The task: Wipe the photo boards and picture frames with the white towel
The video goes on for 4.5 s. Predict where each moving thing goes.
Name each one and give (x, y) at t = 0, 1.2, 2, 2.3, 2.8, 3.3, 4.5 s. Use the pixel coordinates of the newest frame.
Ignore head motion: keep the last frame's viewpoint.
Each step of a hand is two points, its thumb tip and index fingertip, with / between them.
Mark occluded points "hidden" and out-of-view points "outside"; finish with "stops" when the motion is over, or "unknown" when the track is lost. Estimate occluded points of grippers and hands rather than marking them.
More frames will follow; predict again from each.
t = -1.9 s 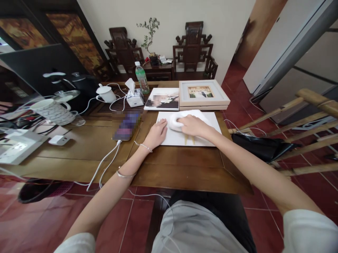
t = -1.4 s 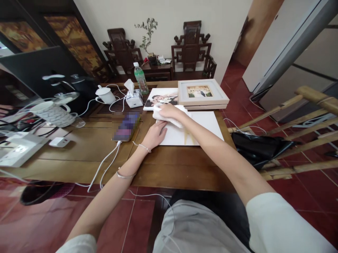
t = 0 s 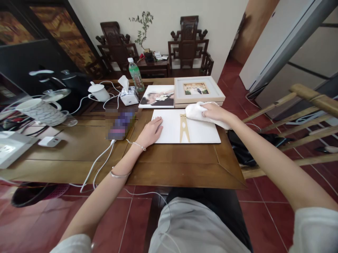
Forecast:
white towel: (203, 112) (199, 116) (190, 136) (187, 115) (189, 134) (185, 122) (184, 114)
right hand: (205, 115)/(199, 113) (195, 115)/(189, 114) (190, 147)/(180, 150) (180, 120)/(176, 122) (186, 150)/(174, 150) (179, 128)/(174, 130) (172, 121)/(167, 120)

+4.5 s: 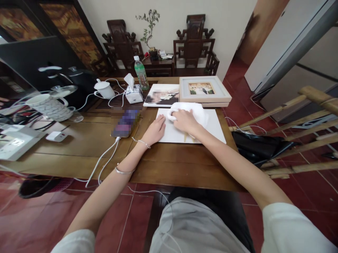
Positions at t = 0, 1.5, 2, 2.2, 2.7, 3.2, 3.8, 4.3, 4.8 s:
white towel: (189, 114) hidden (214, 118) (219, 137) (210, 118) (211, 117) (212, 128) (210, 121) (221, 139)

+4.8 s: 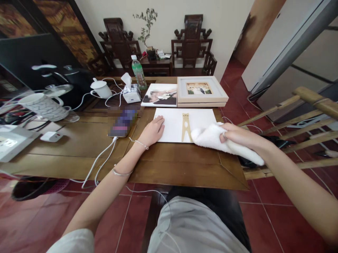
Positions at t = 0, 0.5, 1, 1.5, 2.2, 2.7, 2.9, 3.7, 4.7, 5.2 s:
white towel: (218, 138) (195, 114) (194, 138) (189, 117) (191, 143) (185, 119) (185, 114) (184, 121) (184, 119) (190, 114)
left hand: (164, 126)/(167, 122) (164, 126)/(166, 121) (164, 126)/(167, 122) (164, 126)/(166, 121) (163, 125)/(166, 118) (163, 125)/(166, 118) (162, 124)/(167, 118) (161, 125)/(166, 118) (160, 116)/(164, 118) (163, 123)/(167, 122)
right hand: (222, 139)/(215, 136) (193, 112)/(189, 109) (193, 156)/(181, 158) (183, 120)/(178, 122) (186, 161)/(175, 161) (176, 123)/(171, 123) (176, 122)/(168, 120) (176, 126)/(169, 126) (175, 124)/(175, 126) unknown

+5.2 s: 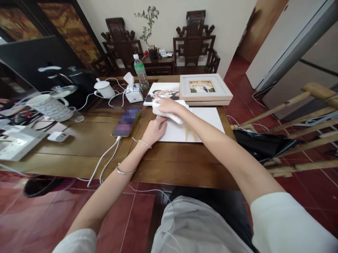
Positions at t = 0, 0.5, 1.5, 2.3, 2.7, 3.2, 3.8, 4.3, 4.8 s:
white towel: (193, 113) (198, 109) (211, 123) (220, 134) (212, 116) (214, 124) (213, 119) (215, 131) (194, 119)

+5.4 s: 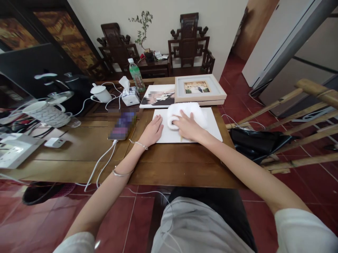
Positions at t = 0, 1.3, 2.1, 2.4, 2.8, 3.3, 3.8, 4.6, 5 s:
white towel: (186, 117) (170, 123) (169, 111) (167, 110) (207, 110) (210, 132) (206, 110) (214, 135) (196, 115)
right hand: (183, 126)/(171, 125) (165, 140)/(156, 139) (159, 109)/(156, 109) (162, 109)/(157, 108) (206, 111)/(200, 110) (223, 141)/(215, 145) (208, 111)/(201, 111) (217, 138)/(207, 140) (190, 116)/(183, 115)

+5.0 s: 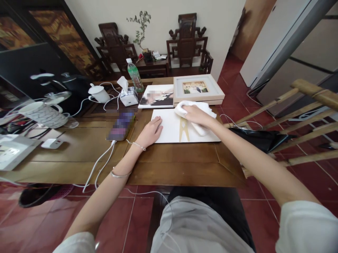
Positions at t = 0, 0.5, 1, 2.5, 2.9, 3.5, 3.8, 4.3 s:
white towel: (194, 115) (191, 143) (183, 114) (179, 136) (180, 118) (177, 134) (183, 120) (163, 112)
left hand: (162, 127)/(164, 121) (162, 127)/(164, 121) (162, 126)/(164, 121) (159, 125)/(161, 118) (159, 120)/(162, 118) (149, 112)/(158, 112) (163, 123)/(165, 119) (162, 126)/(165, 121)
right hand: (188, 116)/(181, 115) (189, 160)/(176, 160) (179, 120)/(173, 122) (172, 151)/(165, 151) (174, 128)/(167, 128) (177, 150)/(169, 155) (180, 128)/(175, 129) (150, 110)/(148, 110)

